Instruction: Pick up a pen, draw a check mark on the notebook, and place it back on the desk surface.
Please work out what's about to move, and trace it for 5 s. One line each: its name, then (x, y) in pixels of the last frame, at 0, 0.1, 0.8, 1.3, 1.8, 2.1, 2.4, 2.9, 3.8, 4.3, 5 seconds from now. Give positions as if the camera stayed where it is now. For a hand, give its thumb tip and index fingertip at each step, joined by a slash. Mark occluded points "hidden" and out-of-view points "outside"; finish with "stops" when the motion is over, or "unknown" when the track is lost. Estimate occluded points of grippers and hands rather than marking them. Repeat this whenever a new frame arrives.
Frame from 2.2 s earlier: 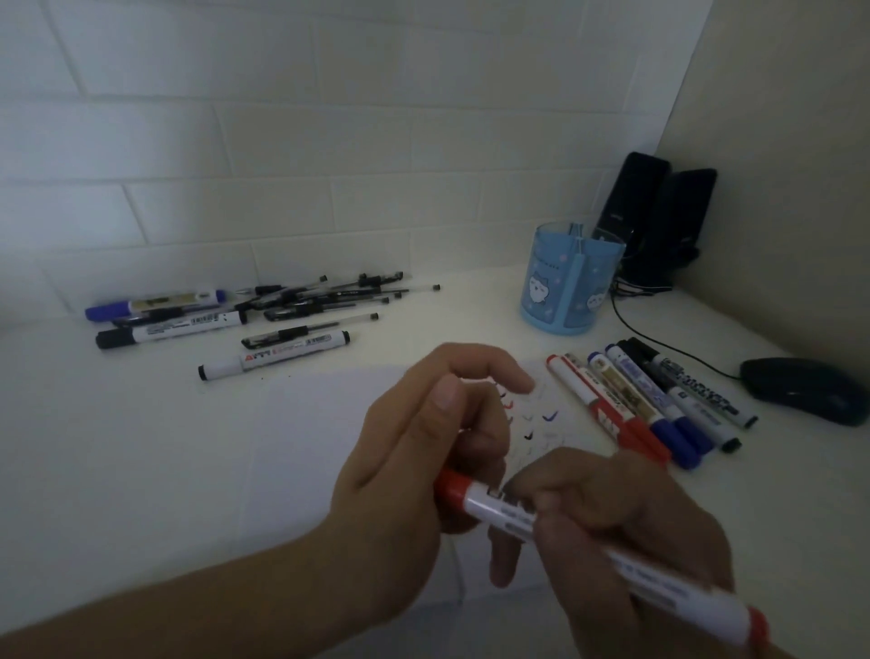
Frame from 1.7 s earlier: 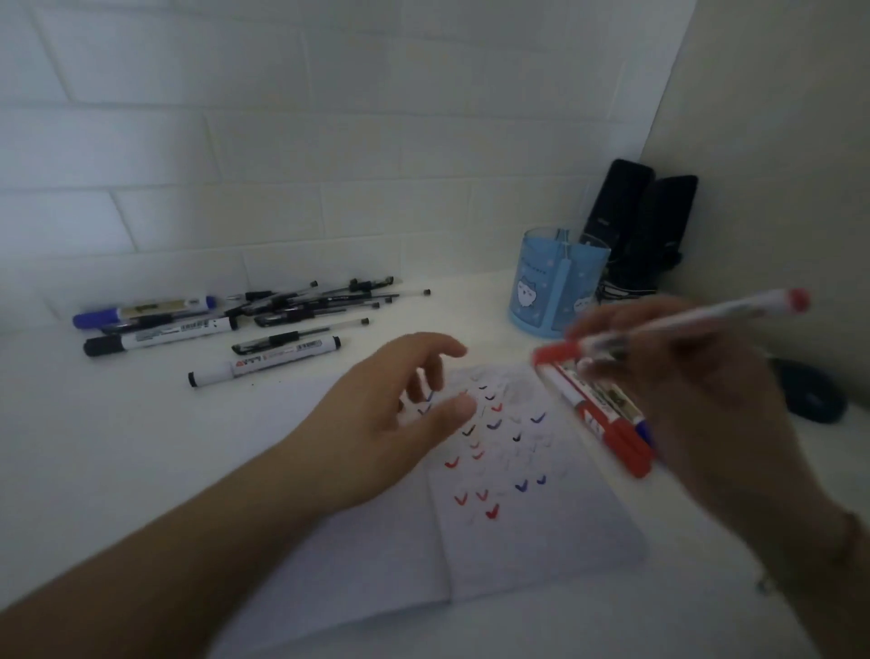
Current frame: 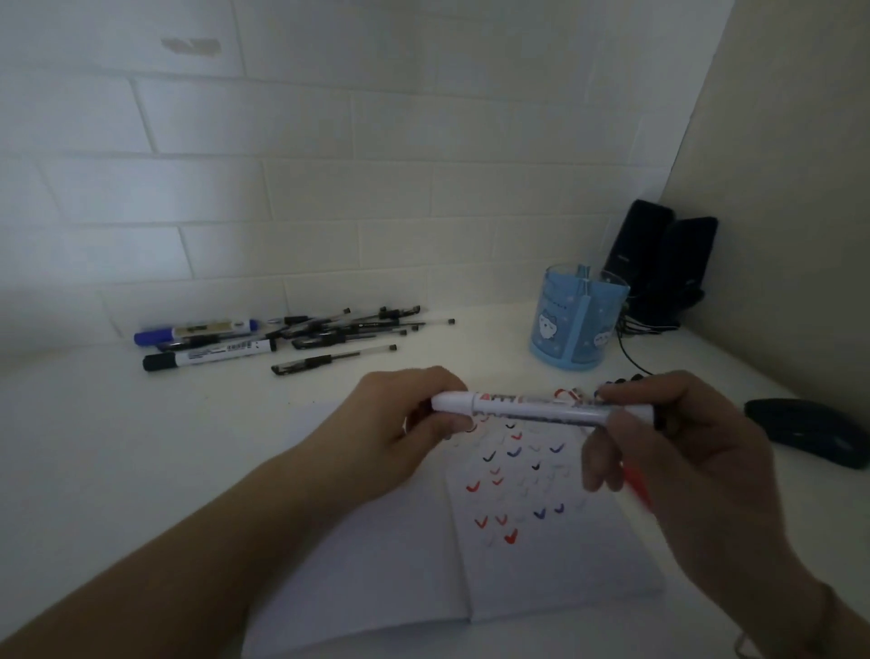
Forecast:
white marker with white cap and black end: (546, 409) (543, 425) (671, 502) (623, 469) (652, 445) (635, 452) (636, 451) (610, 464) (685, 394) (635, 414) (608, 427)
clear gel pen with black grip: (333, 359) (333, 359) (333, 359) (333, 359) (333, 359) (333, 359) (333, 359) (333, 359) (333, 359) (333, 359) (314, 361)
left hand: (470, 412)/(474, 410) (490, 434)/(487, 427) (526, 509)/(518, 465) (484, 447)/(497, 416) (464, 414)/(472, 410) (484, 457)/(495, 432) (485, 452)/(499, 433) (496, 406)/(508, 434) (470, 463)/(458, 400) (446, 475)/(454, 407) (322, 358)/(332, 352)
right hand: (631, 420)/(604, 407) (602, 431)/(593, 418) (612, 421)/(639, 437) (547, 467)/(593, 491) (568, 427)/(621, 455) (603, 440)/(601, 454) (611, 437)/(593, 440) (571, 427)/(560, 443) (659, 392)/(661, 364) (618, 417)/(627, 406) (591, 429)/(597, 425)

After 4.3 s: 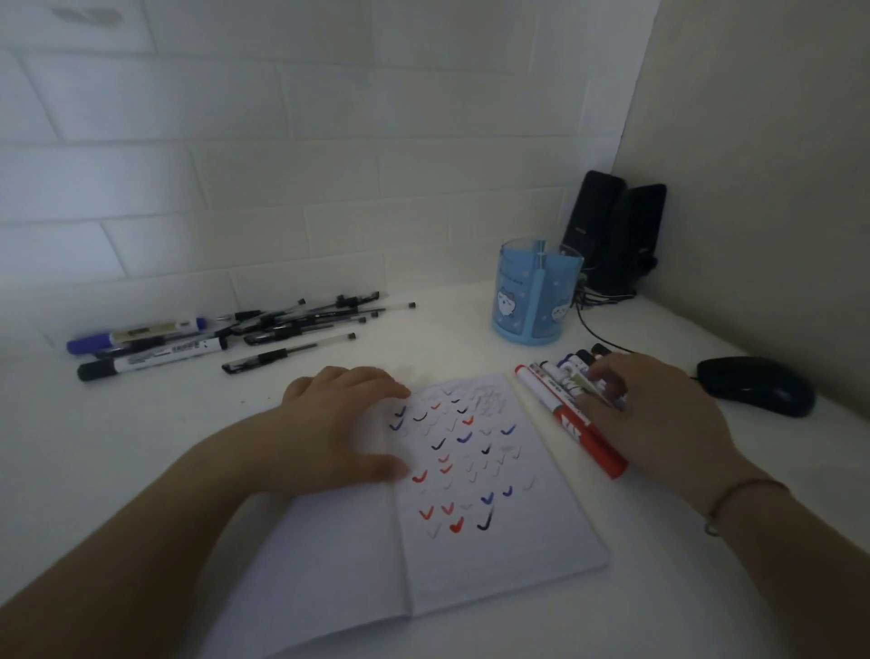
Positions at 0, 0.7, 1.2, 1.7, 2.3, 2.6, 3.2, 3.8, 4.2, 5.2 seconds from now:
white marker with white cap and black end: (587, 383) (556, 398) (556, 398) (556, 398) hidden hidden hidden hidden hidden hidden
clear gel pen with black grip: (288, 352) (264, 356) (546, 531) (584, 510) (597, 421) (577, 407) (553, 418) (538, 413) (511, 399) (477, 387)
left hand: (403, 461)/(413, 391) (275, 352)/(286, 346) (476, 485)/(491, 480) (493, 530)/(493, 451) (406, 428)/(447, 364) (432, 428)/(439, 362) (453, 438)/(465, 415) (452, 419)/(467, 390) (434, 402)/(447, 394) (389, 385)/(405, 373)
right hand: (576, 387)/(585, 376) (547, 402)/(554, 397) (462, 502)/(527, 501) (499, 471)/(526, 503) (553, 387)/(557, 443) (536, 422)/(529, 403) (528, 427)/(512, 424) (510, 419)/(495, 424) (550, 392)/(517, 360) (520, 380)/(511, 377)

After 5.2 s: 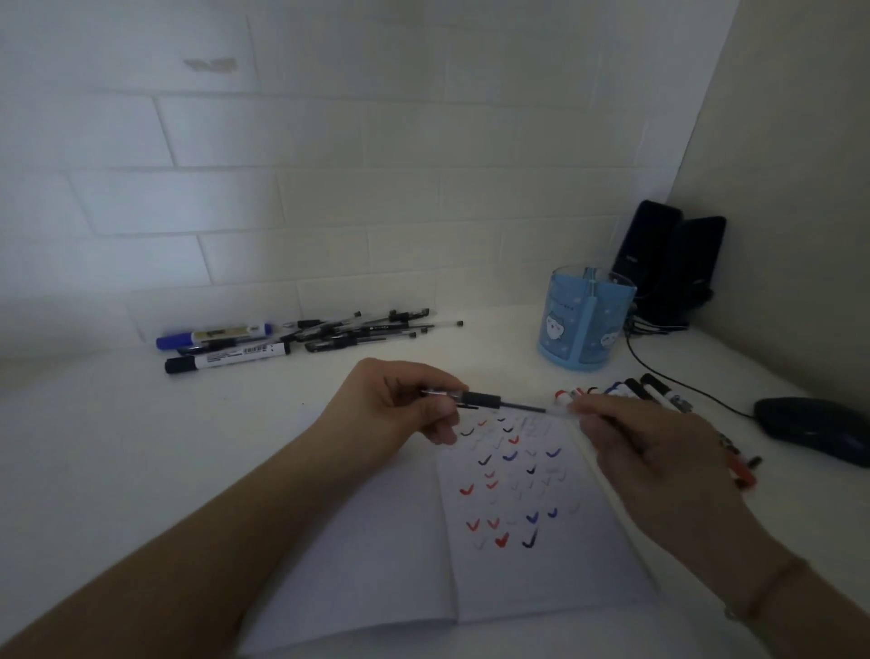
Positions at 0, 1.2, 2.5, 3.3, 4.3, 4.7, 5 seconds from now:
clear gel pen with black grip: (362, 341) hidden hidden (370, 326) (636, 514) (668, 492) (637, 487)
left hand: (443, 399)/(460, 389) outside outside (391, 333)/(382, 317) (578, 501)/(597, 487) (485, 431)/(529, 428) (500, 459)/(557, 438)
right hand: (573, 404)/(562, 400) outside outside (454, 333)/(444, 311) (567, 474)/(589, 503) (584, 486)/(581, 489) (549, 486)/(594, 511)

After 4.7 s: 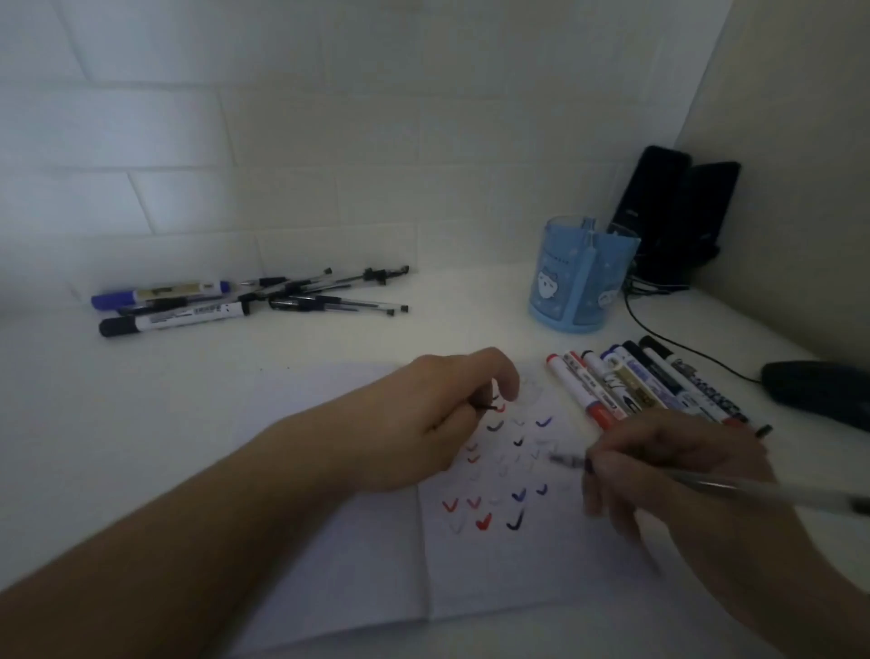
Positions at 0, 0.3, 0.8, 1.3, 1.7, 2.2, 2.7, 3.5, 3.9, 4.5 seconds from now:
clear gel pen with black grip: hidden (655, 458) hidden (670, 459) hidden (836, 345) (702, 370) (684, 365) stops
clear gel pen with black grip: (333, 307) (333, 307) (333, 307) (333, 307) (333, 307) (333, 307) (333, 307) (334, 309) (630, 443) (753, 536)
left hand: (466, 400)/(517, 396) (483, 431)/(549, 407) (508, 417)/(537, 398) (522, 415)/(550, 414) (529, 420)/(562, 434) (395, 326)/(397, 302) (302, 321)/(300, 293) (319, 307)/(330, 309) (568, 421)/(568, 427) (579, 469)/(576, 454)
right hand: (586, 467)/(579, 468) (540, 464)/(592, 490) (608, 450)/(594, 450) (643, 458)/(588, 434) (600, 455)/(601, 474) (696, 363)/(657, 392) (670, 388)/(684, 378) (661, 413)/(668, 401) (594, 458)/(626, 471) (629, 448)/(614, 502)

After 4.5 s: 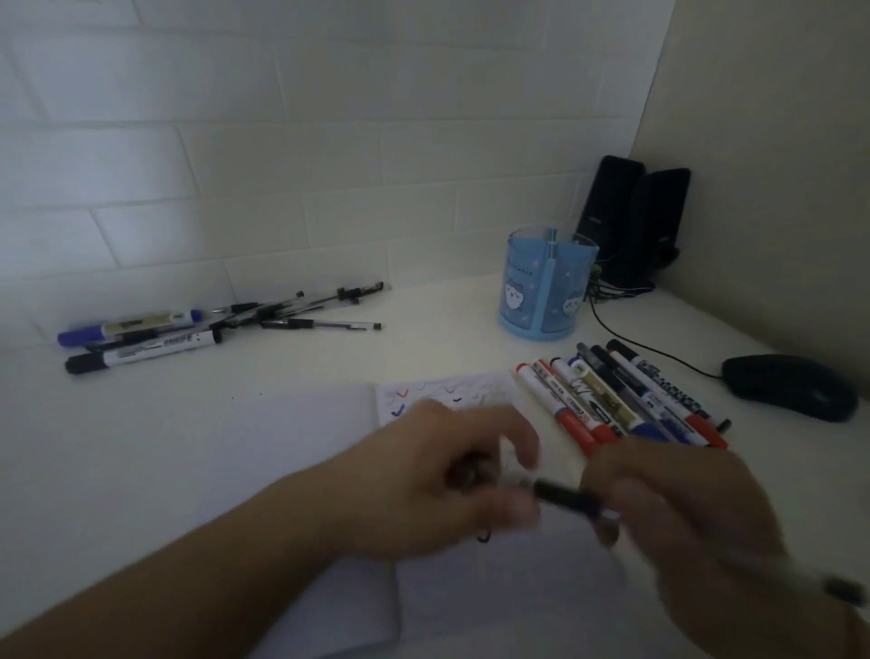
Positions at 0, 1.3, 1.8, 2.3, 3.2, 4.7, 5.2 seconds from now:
clear gel pen with black grip: (687, 535) (651, 470) (622, 477) (560, 419) (637, 383) stops
whiteboard marker with black cap: (144, 351) (144, 351) (144, 351) (144, 351) (144, 351) (535, 451) hidden
left hand: (535, 480)/(535, 464) (484, 426)/(506, 420) (512, 441)/(538, 444) (470, 403)/(498, 398) (298, 347)/(301, 325) (543, 455)/(535, 431) unknown
right hand: (574, 458)/(567, 511) (584, 448)/(556, 446) (566, 460)/(574, 473) (627, 422)/(591, 425) (635, 406)/(660, 421) (577, 462)/(560, 436) unknown

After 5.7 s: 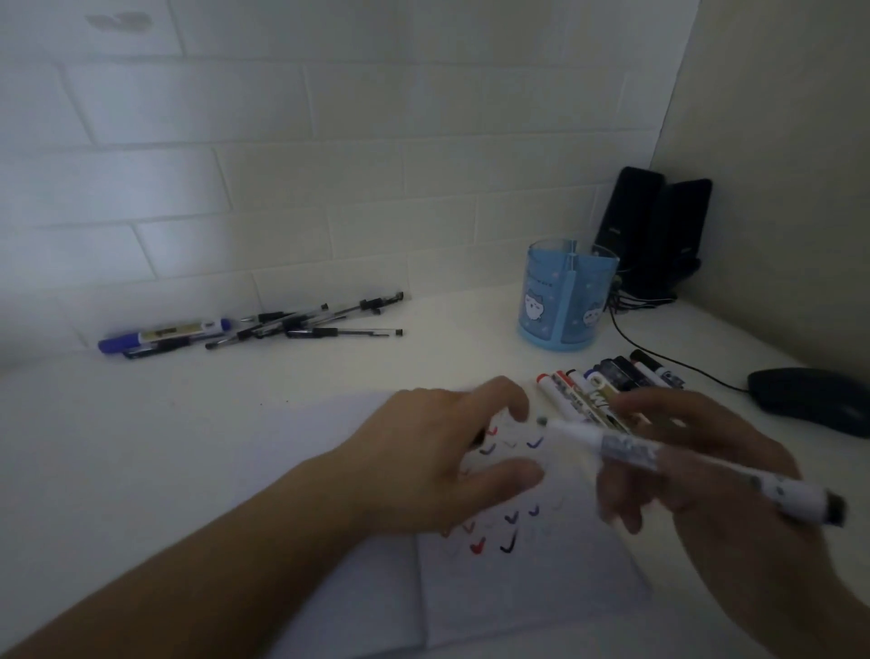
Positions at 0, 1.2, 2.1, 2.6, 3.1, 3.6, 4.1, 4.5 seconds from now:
whiteboard marker with black cap: hidden (635, 471) (571, 441) (621, 418) (656, 401) (681, 389) (693, 395) (689, 390)
clear gel pen with black grip: (265, 327) (265, 327) (265, 327) (265, 327) (265, 327) (272, 326) (280, 325) (297, 278)

